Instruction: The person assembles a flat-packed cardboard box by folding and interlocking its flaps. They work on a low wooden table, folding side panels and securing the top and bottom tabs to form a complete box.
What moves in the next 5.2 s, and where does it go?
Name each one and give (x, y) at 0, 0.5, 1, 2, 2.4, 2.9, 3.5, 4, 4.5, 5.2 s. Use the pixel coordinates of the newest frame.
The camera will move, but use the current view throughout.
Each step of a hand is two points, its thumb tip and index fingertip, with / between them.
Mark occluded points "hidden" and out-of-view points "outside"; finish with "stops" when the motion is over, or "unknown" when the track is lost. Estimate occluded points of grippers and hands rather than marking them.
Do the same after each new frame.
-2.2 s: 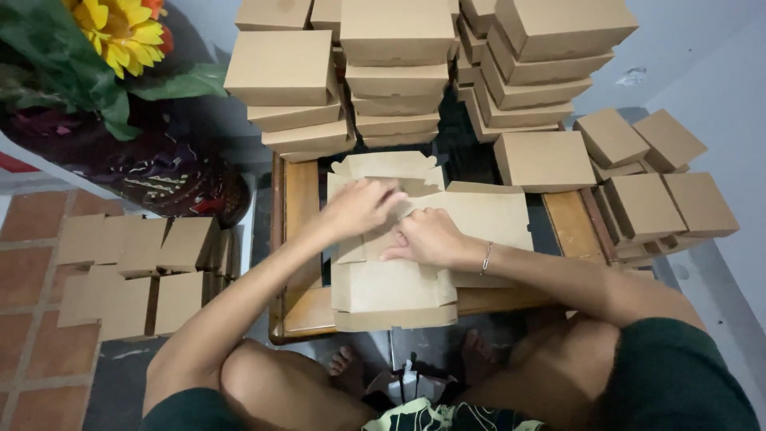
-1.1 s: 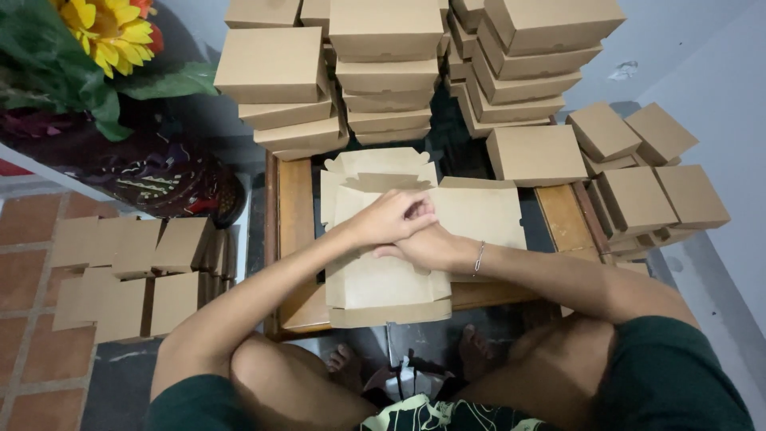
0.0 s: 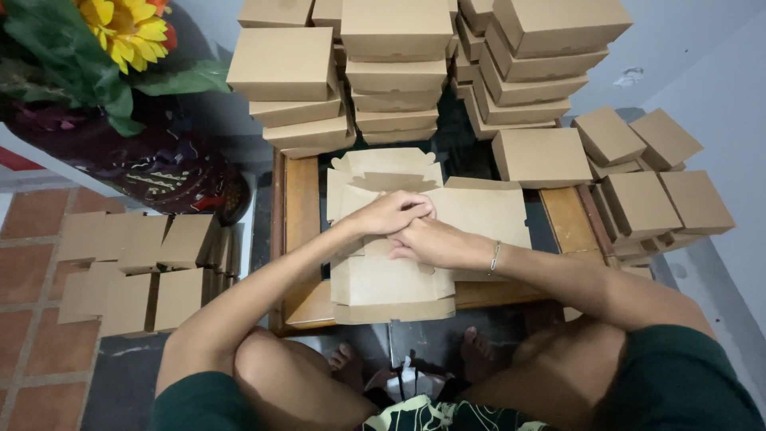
flat die-cut cardboard box blank: (429, 224) (429, 226) (429, 226) (429, 225) (428, 224) (428, 225) (427, 227) (414, 227) (407, 227) (407, 226)
left hand: (433, 210)/(436, 218) (434, 213)/(416, 233) (412, 206)/(404, 225) (407, 198)/(408, 215) (408, 206)/(407, 219) (417, 217)/(412, 220) (412, 251)/(402, 247) (392, 247)/(384, 244) (400, 244)/(389, 248) (401, 249)/(393, 248)
right hand: (388, 259)/(402, 254) (393, 260)/(406, 254) (405, 263)/(414, 250) (373, 260)/(397, 245) (393, 260)/(416, 245) (414, 260)/(436, 246) (425, 275)/(437, 252) (418, 285)/(423, 252) (407, 269)/(415, 255) (415, 249)/(423, 246)

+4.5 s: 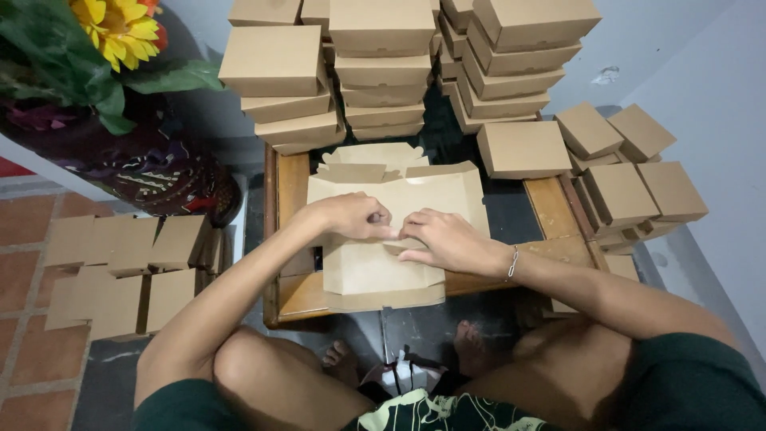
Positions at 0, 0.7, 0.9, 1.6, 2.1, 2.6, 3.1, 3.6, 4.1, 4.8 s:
left hand: (392, 232)/(382, 237) (393, 237)/(385, 237) (392, 236)/(386, 233) (401, 239)/(385, 238) (404, 247)/(384, 239) (407, 246)/(384, 240) (403, 250)/(383, 239) (387, 254)/(383, 237) (387, 252)/(385, 238) (407, 253)/(406, 240)
right hand: (399, 256)/(407, 242) (407, 237)/(414, 235) (410, 240)/(415, 235) (417, 257)/(417, 252) (413, 258)/(420, 251) (411, 258)/(425, 250) (403, 253)/(411, 242) (401, 269)/(399, 246) (414, 270)/(406, 248) (433, 270)/(421, 252)

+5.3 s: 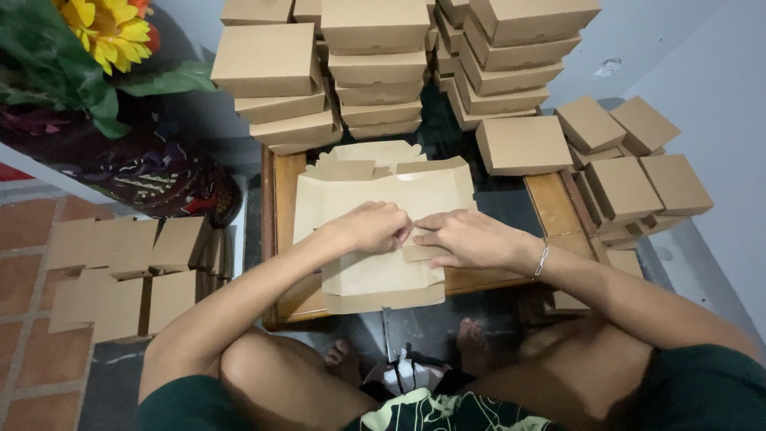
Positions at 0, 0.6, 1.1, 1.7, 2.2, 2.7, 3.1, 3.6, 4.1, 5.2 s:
flat die-cut cardboard box blank: (384, 211) (352, 211) stops
left hand: (399, 247)/(395, 245) (366, 242)/(370, 242) (390, 272)/(383, 251) (386, 254)/(386, 246) (386, 242)/(385, 243) (386, 237)/(387, 234) (384, 236)/(375, 220) (386, 232)/(374, 218) (389, 232)/(375, 218) (389, 230)/(382, 211)
right hand: (433, 269)/(422, 246) (423, 268)/(420, 239) (416, 258)/(422, 246) (420, 243)/(430, 247) (425, 237)/(434, 240) (425, 238)/(440, 234) (423, 238)/(438, 233) (417, 241)/(431, 234) (398, 244)/(409, 235) (368, 247)/(387, 221)

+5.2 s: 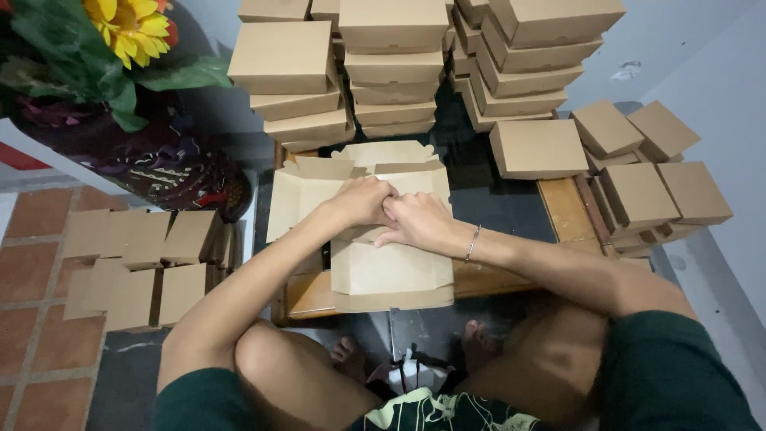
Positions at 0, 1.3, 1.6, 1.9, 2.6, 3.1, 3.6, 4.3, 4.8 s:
flat die-cut cardboard box blank: (359, 205) (359, 207) (358, 208) (359, 208) (352, 205) (338, 199) stops
left hand: (400, 230)/(393, 210) (401, 231)/(386, 212) (403, 232)/(393, 209) (425, 240)/(417, 227) (421, 241)/(420, 237) (407, 243)/(405, 236) (411, 251)/(406, 243) (415, 239)/(406, 243) (415, 238)/(406, 241)
right hand: (378, 247)/(398, 221) (423, 246)/(447, 225) (426, 245)/(451, 228) (431, 246)/(448, 229) (437, 270)/(450, 246) (420, 265)/(428, 249) (420, 255)/(424, 251) (429, 237)/(440, 241) (433, 237)/(442, 236)

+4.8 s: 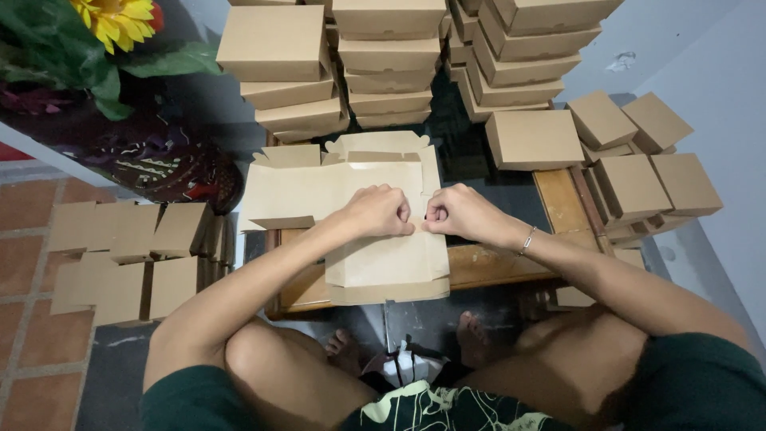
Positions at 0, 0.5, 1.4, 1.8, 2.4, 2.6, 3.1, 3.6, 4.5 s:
flat die-cut cardboard box blank: (333, 190) (333, 190) (338, 193) (338, 192) (366, 194) (388, 188) (420, 189) (388, 149) (364, 164)
left hand: (411, 229)/(401, 232) (403, 238)/(395, 235) (367, 238)/(374, 224) (325, 249)/(321, 225) (355, 212)/(361, 223) (391, 189)/(363, 201) (425, 172)/(430, 171) (419, 167)/(406, 144) (422, 178)/(425, 173)
right hand: (429, 228)/(438, 227) (424, 229)/(432, 225) (418, 231)/(436, 224) (429, 227)/(430, 214) (696, 382)/(557, 394) (654, 303)/(630, 320) (464, 209)/(455, 203) (465, 219)/(456, 174) (439, 175)/(436, 145)

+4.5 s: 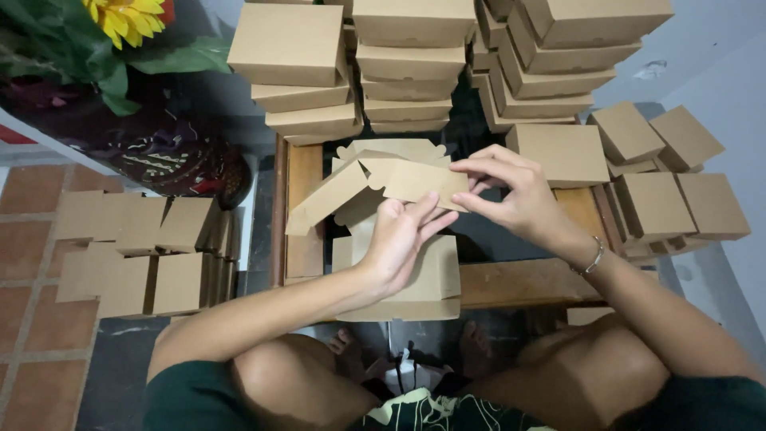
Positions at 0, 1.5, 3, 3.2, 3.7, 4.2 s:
left hand: (437, 197)/(440, 190) (441, 201)/(443, 194) (441, 192)/(441, 180) (440, 187)/(442, 177) (447, 186)/(452, 195) (452, 195)/(454, 197)
right hand: (456, 197)/(455, 165) (456, 194)/(471, 184) (456, 201)/(449, 177) (452, 204)/(445, 177) (450, 200)/(453, 167) (464, 182)/(465, 168)

